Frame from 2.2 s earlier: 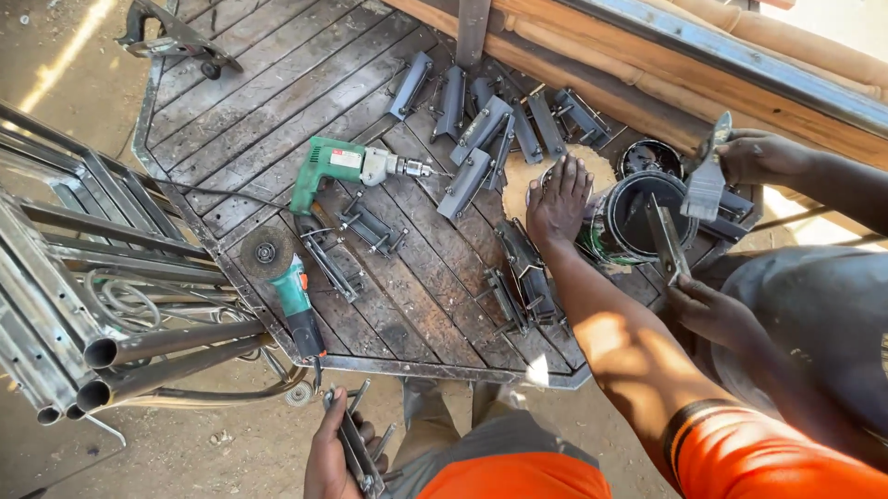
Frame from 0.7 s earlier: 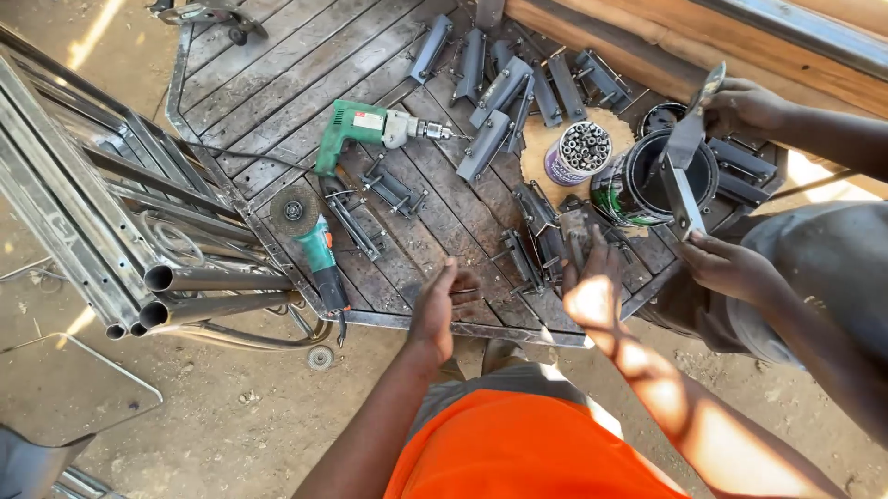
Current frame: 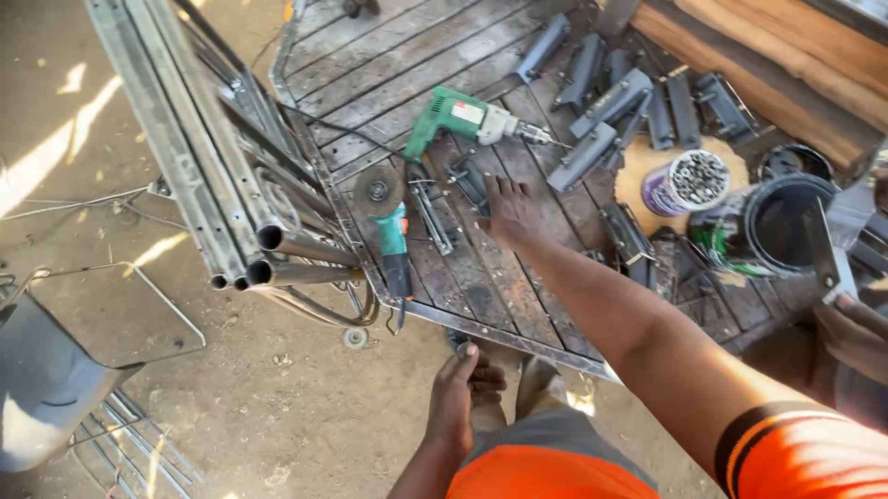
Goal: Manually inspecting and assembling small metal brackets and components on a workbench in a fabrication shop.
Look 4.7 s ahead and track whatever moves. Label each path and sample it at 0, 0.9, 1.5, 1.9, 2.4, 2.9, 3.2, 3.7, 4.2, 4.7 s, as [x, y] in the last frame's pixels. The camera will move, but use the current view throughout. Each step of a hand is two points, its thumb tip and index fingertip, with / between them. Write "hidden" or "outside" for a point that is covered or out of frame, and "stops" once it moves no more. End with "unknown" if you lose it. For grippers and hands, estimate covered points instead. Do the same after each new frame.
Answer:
dark steel angle bracket with bolts: [469, 183] [470, 278] [485, 294] [486, 287] [483, 289] [478, 287] [489, 297] [484, 295] [488, 300] [495, 314]
left hand: [470, 347]/[488, 361] [483, 278]/[464, 267] [503, 288]/[469, 283] [517, 292]/[475, 290] [504, 295]/[477, 294] [525, 294]/[478, 293] [528, 294]/[494, 299] [518, 291]/[486, 303] [533, 300]/[496, 314] [541, 326]/[498, 332]
right hand: [476, 222]/[487, 172] [497, 316]/[503, 303] [532, 309]/[508, 282] [531, 307]/[511, 276] [537, 315]/[512, 279] [535, 332]/[514, 286] [545, 296]/[531, 276] [547, 313]/[538, 287] [547, 310]/[540, 311] [560, 332]/[557, 342]

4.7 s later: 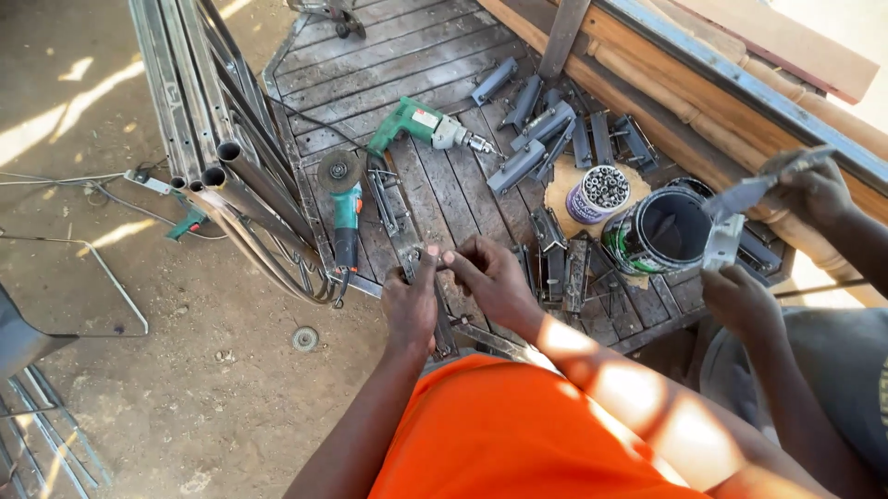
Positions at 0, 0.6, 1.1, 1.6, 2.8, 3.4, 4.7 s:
dark steel angle bracket with bolts: [431, 301] [346, 301] [321, 301] [288, 258] [297, 323] [329, 455] outside
left hand: [436, 244]/[412, 271] [349, 239]/[340, 263] [343, 250]/[341, 258] [288, 205]/[282, 224] [288, 273]/[276, 289] [319, 413]/[303, 411] outside
right hand: [453, 255]/[452, 267] [362, 265]/[374, 259] [364, 271]/[375, 251] [354, 263]/[363, 266] [325, 334]/[332, 324] [373, 477]/[368, 470] outside

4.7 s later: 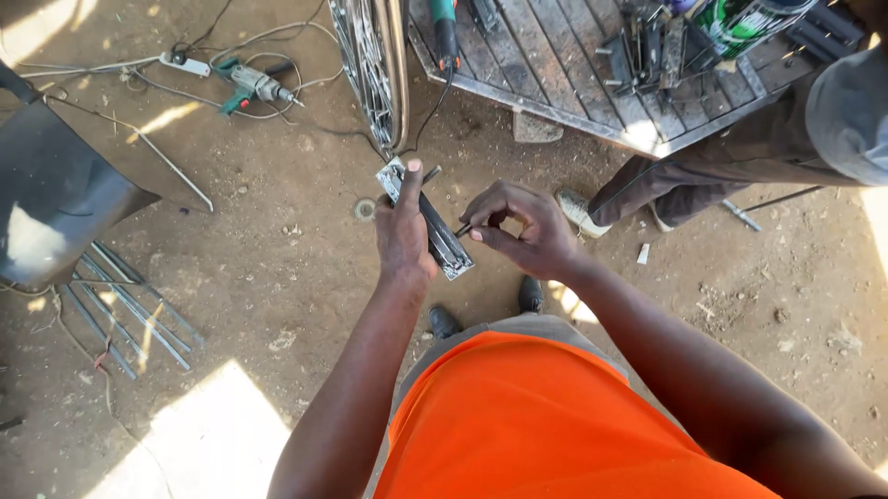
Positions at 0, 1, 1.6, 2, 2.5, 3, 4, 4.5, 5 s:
dark steel angle bracket with bolts: [429, 222] [479, 212] [497, 215] [499, 216] [496, 221] [491, 221] [515, 218] [507, 242] [510, 252]
left hand: [418, 153]/[413, 186] [460, 149]/[463, 178] [477, 152]/[484, 183] [482, 153]/[477, 185] [473, 162]/[471, 195] [466, 167]/[466, 199] [530, 165]/[516, 188] [498, 185]/[511, 187] [507, 184]/[511, 201]
right hand: [464, 235]/[468, 221] [536, 213]/[535, 208] [580, 228]/[556, 190] [575, 219]/[561, 204] [552, 221]/[534, 205] [552, 225]/[545, 214] [519, 163]/[516, 178] [520, 171]/[524, 178] [521, 185]/[510, 185]

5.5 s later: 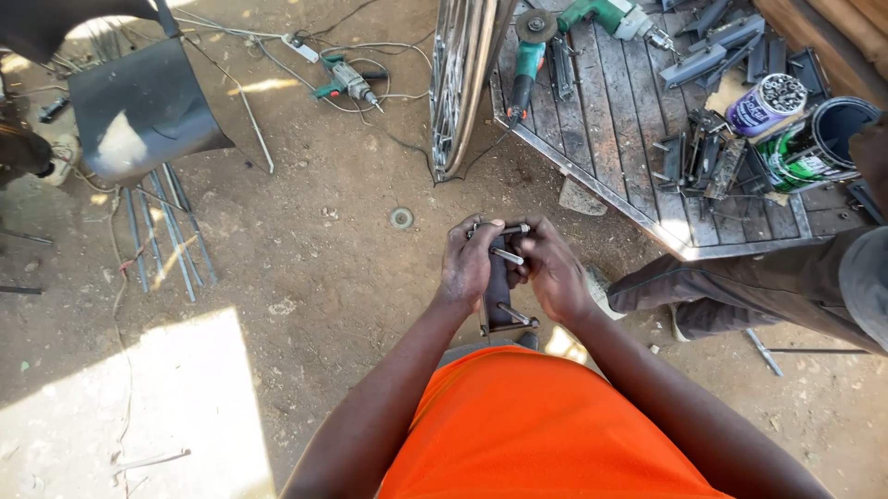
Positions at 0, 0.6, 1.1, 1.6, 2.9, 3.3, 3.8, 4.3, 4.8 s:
left hand: [506, 221]/[511, 229] [505, 217]/[510, 230] [509, 207]/[518, 224] [506, 218]/[507, 235] [502, 213]/[502, 229] [505, 214]/[505, 230] [513, 214]/[512, 231] [512, 217]/[517, 243] [511, 226]/[517, 250]
right hand: [523, 241]/[507, 223] [513, 231]/[496, 212] [526, 213]/[501, 206] [522, 223]/[503, 206] [527, 232]/[525, 216] [531, 211]/[521, 226] [536, 229]/[534, 211] [535, 232]/[531, 221] [534, 238]/[532, 223]

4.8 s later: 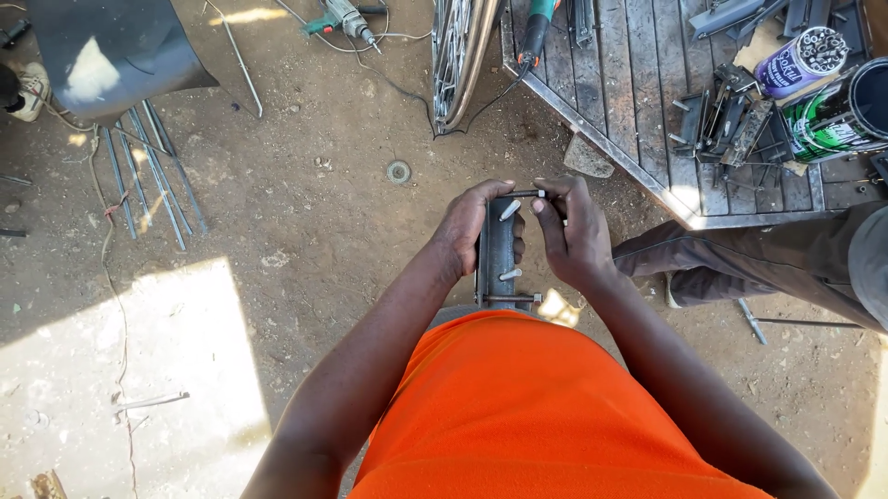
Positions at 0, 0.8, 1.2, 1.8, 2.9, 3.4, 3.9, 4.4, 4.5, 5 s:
dark steel angle bracket with bolts: [498, 251] [498, 255] [483, 218] [470, 200] [473, 201] [472, 201] [472, 206] [479, 208] [482, 213] [502, 215]
left hand: [518, 187]/[522, 213] [522, 187]/[541, 217] [482, 177]/[488, 197] [483, 189]/[469, 177] [483, 192]/[471, 178] [483, 194]/[470, 176] [478, 199]/[470, 191] [484, 195]/[486, 197] [487, 199]/[493, 204] [516, 203]/[502, 202]
right hand: [542, 201]/[541, 184] [567, 198]/[565, 191] [550, 213]/[534, 232] [536, 216]/[508, 219] [526, 227]/[502, 212] [531, 217]/[502, 214] [523, 236]/[504, 211] [519, 226]/[502, 212] [530, 220]/[510, 207] [549, 225]/[541, 233]

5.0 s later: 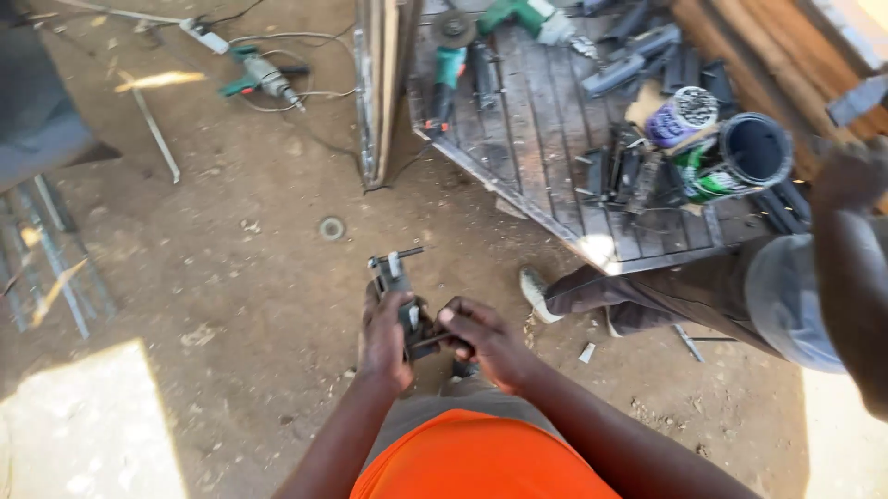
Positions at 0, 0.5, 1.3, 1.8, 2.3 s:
dark steel angle bracket with bolts: [402, 305] [444, 332] [440, 286] [471, 245] [499, 209]
left hand: [413, 293]/[404, 288] [455, 324]/[445, 319] [448, 278]/[439, 269] unknown
right hand: [445, 317]/[440, 324] [572, 269]/[562, 264] [702, 144]/[693, 121] [689, 100]/[702, 69] [684, 77]/[712, 63]

